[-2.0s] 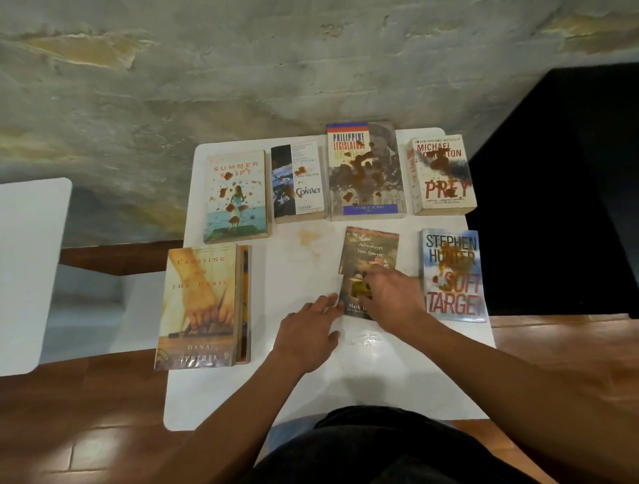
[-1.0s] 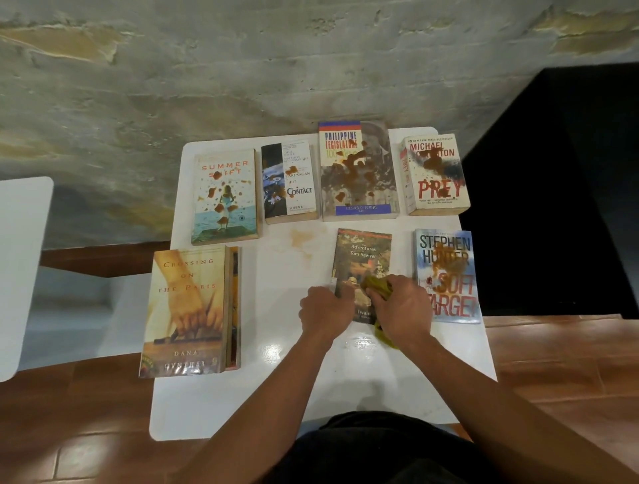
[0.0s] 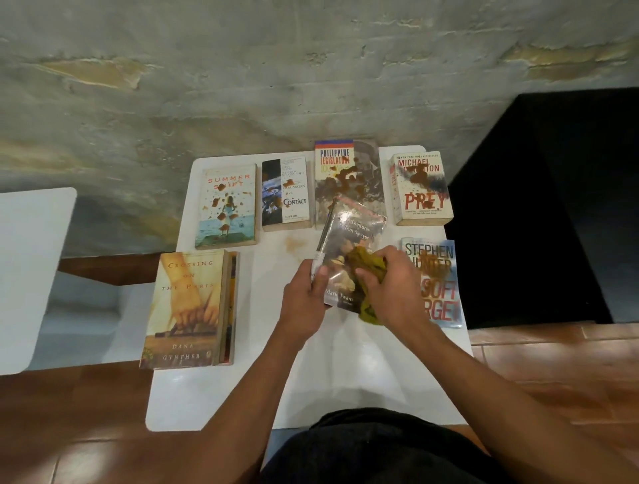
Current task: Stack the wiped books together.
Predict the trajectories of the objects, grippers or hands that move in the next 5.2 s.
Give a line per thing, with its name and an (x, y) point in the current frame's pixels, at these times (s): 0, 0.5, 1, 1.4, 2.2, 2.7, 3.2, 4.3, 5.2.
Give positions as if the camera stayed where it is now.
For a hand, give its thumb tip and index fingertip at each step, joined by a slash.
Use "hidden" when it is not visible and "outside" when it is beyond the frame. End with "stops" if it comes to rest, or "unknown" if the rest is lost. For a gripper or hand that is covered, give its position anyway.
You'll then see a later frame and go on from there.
dark Tom Sawyer paperback: (346, 255) (345, 256) (345, 231) (354, 203) (367, 191) (358, 183) (304, 158) (177, 160) (242, 110)
yellow-green cloth: (369, 279) (358, 293) (361, 275) (380, 251) (404, 190) (410, 156) (422, 198) (231, 137) (330, 31)
left hand: (324, 262)/(332, 264) (319, 261)/(331, 267) (309, 242)/(326, 249) (327, 225)/(335, 216) (326, 171)/(344, 166) (308, 160)/(338, 166) (238, 158)/(291, 151) (98, 52)/(239, 89) outside/(288, 34)
right hand: (360, 270)/(370, 262) (351, 304)/(347, 287) (361, 274)/(336, 262) (377, 238)/(369, 211) (397, 200)/(376, 174) (406, 167)/(379, 121) (440, 145)/(442, 109) (181, 40)/outside outside

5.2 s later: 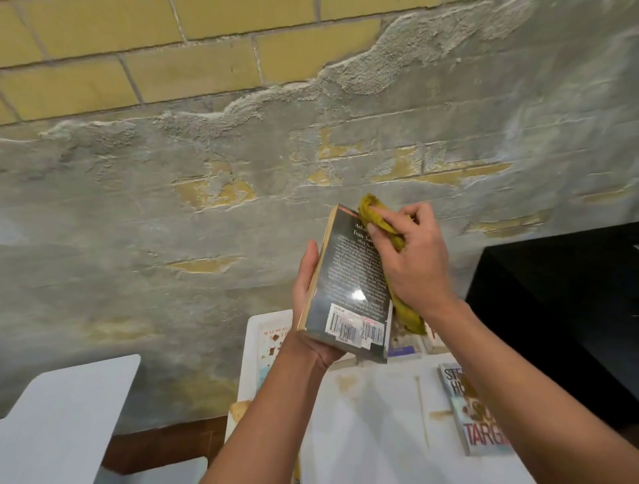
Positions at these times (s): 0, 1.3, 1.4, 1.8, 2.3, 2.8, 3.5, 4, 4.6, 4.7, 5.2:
dark Tom Sawyer paperback: (349, 284) hidden hidden (358, 278) (355, 289) (345, 321) (330, 447) (332, 458) (333, 462) stops
yellow-green cloth: (391, 250) (340, 304) (338, 304) (396, 252) (435, 261) (417, 303) (406, 328) (414, 335) (422, 358) (428, 367) (478, 421)
right hand: (373, 222)/(375, 203) (330, 307)/(321, 277) (327, 309)/(319, 282) (378, 246)/(379, 221) (434, 215)/(427, 222) (427, 257)/(413, 263) (407, 284)/(396, 293) (415, 293)/(405, 299) (418, 314)/(409, 317) (421, 322)/(414, 325) (473, 381)/(470, 388)

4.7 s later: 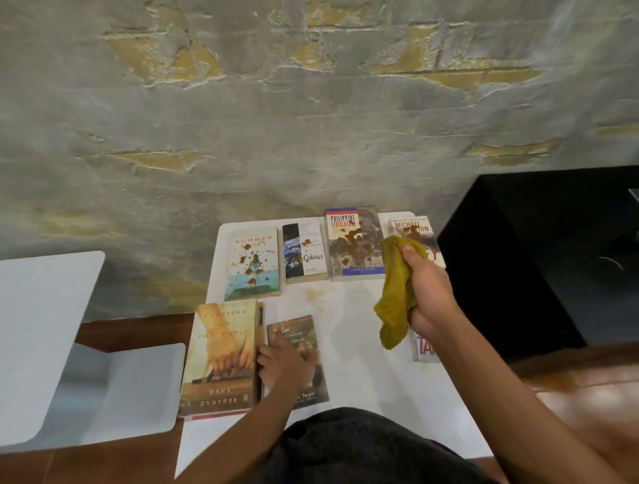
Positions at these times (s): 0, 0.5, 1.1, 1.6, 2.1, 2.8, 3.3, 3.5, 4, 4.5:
yellow-green cloth: (397, 289) (433, 338) (395, 357) (360, 358) (383, 356) (379, 325) (346, 305) (323, 304) (334, 304) (365, 303)
left hand: (315, 349)/(274, 333) (331, 366)/(280, 331) (329, 365)/(285, 327) stops
right hand: (400, 246)/(391, 248) (438, 305)/(433, 310) (387, 336)/(389, 331) (370, 376)/(348, 345) (394, 340)/(399, 333) (381, 319)/(377, 299) (353, 316)/(332, 300) (325, 318)/(304, 299) (344, 320)/(331, 292) (370, 316)/(361, 291)

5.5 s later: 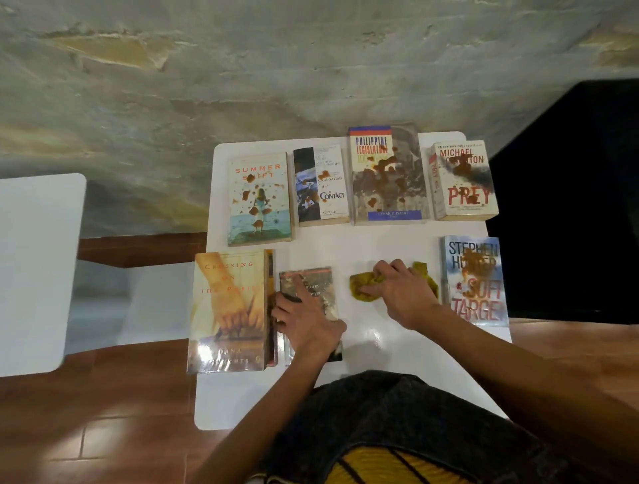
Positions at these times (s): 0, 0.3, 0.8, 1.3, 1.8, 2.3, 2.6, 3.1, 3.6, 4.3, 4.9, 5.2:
dark Tom Sawyer paperback: (310, 315) (311, 315) (312, 315) (316, 314) (314, 310) (310, 298) stops
yellow-green cloth: (384, 283) (393, 296) (393, 294) (394, 295) (394, 293) (396, 296) (397, 295) (391, 319) (507, 321) (493, 316) (495, 304) (494, 302)
left hand: (343, 322)/(293, 277) (347, 323)/(296, 278) (348, 321)/(287, 269) (349, 323)/(299, 270) (347, 319)/(293, 273) (342, 305)/(289, 268) (347, 300)/(291, 265) (345, 284)/(296, 271) (432, 274)/(422, 266) (465, 311)/(445, 287) stops
right hand: (386, 296)/(357, 282) (393, 306)/(365, 290) (391, 305)/(364, 289) (391, 307)/(366, 291) (391, 305)/(365, 291) (386, 313)/(368, 295) (387, 324)/(372, 292) (383, 313)/(377, 296) (498, 290)/(477, 279) (481, 321)/(484, 308) (488, 306)/(492, 295) (487, 306)/(491, 296)

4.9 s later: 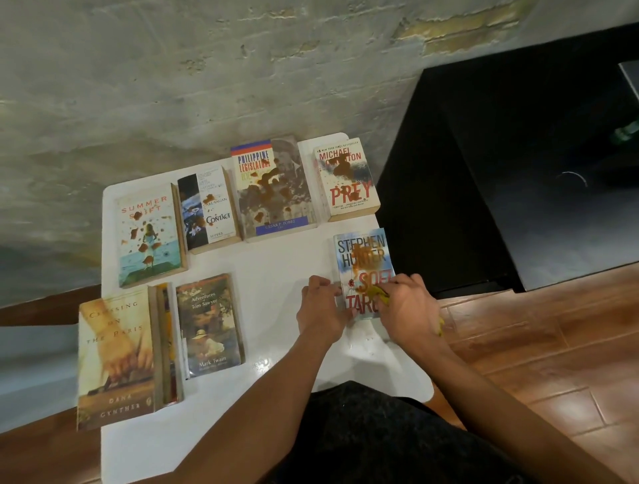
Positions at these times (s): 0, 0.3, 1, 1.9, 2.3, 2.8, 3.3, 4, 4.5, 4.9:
yellow-green cloth: (381, 294) (381, 292) (374, 302) (368, 300) (361, 289) (363, 286) (376, 291) (382, 270) stops
left hand: (356, 305)/(340, 287) (356, 306)/(340, 286) (358, 307)/(339, 263) stops
right hand: (375, 297)/(379, 286) (373, 298)/(378, 287) (368, 306)/(371, 292) (362, 305)/(367, 290) (357, 298)/(359, 283) (360, 290)/(367, 275) (372, 299)/(380, 281) (377, 283)/(385, 266) (375, 283)/(383, 268) (373, 275)/(381, 264)

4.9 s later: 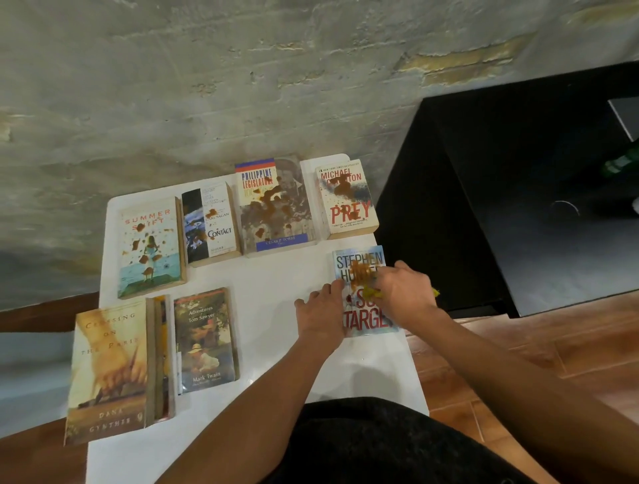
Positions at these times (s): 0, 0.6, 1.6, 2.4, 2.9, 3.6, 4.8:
yellow-green cloth: (374, 291) (372, 256) (373, 297) (355, 329) (368, 299) (366, 291) (369, 256)
left hand: (353, 324)/(339, 280) (353, 323)/(338, 280) (353, 323)/(340, 279) (342, 334)/(338, 280) (355, 327)/(339, 283) stops
right hand: (369, 294)/(377, 283) (366, 257)/(373, 251) (362, 302)/(375, 296) (348, 330)/(363, 310) (360, 304)/(376, 298) (361, 293)/(376, 282) (367, 258)/(383, 254)

